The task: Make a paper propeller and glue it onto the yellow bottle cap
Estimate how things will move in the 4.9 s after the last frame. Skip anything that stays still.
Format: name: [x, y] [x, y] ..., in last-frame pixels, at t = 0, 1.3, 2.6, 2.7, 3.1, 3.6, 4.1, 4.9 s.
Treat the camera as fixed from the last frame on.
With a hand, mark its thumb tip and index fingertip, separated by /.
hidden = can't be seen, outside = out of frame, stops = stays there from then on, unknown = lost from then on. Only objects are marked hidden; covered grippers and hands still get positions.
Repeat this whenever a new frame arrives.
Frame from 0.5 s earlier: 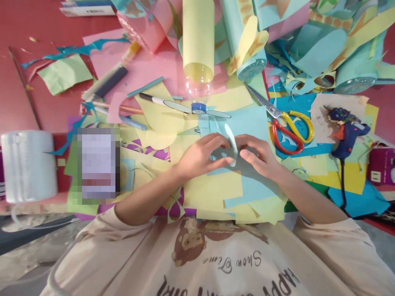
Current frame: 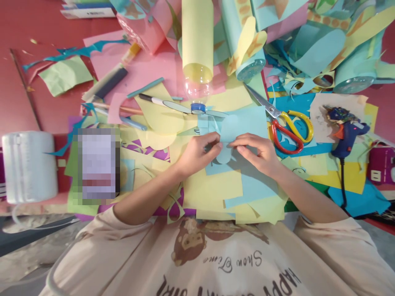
light blue paper propeller cutout: [226, 144] [230, 140] [229, 146] [229, 146] [229, 151] [228, 151] stops
left hand: [220, 144]/[211, 151] [224, 145]/[225, 143] [223, 145]/[224, 143] [223, 147]/[223, 142] [231, 152]/[231, 148] [232, 150]/[230, 156] [233, 149]/[229, 153] [233, 148]/[229, 153]
right hand: [238, 148]/[229, 150] [235, 152]/[228, 147] [246, 145]/[245, 131] [240, 150]/[247, 123] [238, 144]/[242, 142] [241, 139]/[244, 142] [242, 136]/[244, 140] [243, 135]/[246, 141]

